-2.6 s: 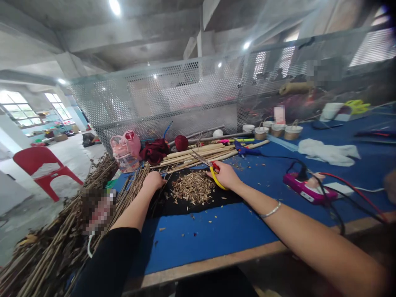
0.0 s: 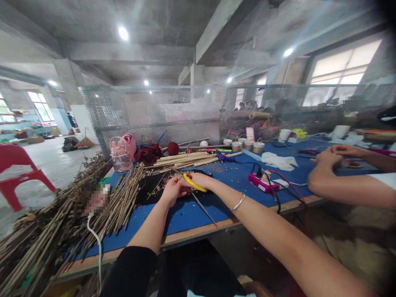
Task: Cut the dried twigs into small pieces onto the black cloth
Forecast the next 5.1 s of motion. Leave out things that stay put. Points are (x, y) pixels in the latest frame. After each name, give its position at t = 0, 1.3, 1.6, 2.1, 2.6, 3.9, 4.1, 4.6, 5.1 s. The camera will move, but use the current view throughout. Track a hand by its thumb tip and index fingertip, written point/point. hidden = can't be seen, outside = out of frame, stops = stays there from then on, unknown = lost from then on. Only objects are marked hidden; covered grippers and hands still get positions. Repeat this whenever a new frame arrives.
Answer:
dried twig: (199, 204) (200, 204) (193, 204) (177, 207) (177, 206) (185, 203) (186, 203) (189, 203) (189, 204)
left hand: (188, 181)/(183, 182) (190, 183)/(182, 183) (184, 181)/(180, 182) (181, 176)/(179, 177) (180, 174)/(178, 174) (184, 175)/(184, 174) (183, 175)/(184, 174) (183, 175)/(184, 177) (185, 176)/(186, 179)
right hand: (179, 185)/(188, 185) (185, 182)/(192, 180) (180, 183)/(188, 183) (180, 185)/(187, 178) (180, 183)/(185, 179) (180, 171)/(185, 186) (180, 170)/(184, 185) (179, 172)/(185, 186) (183, 173)/(185, 185)

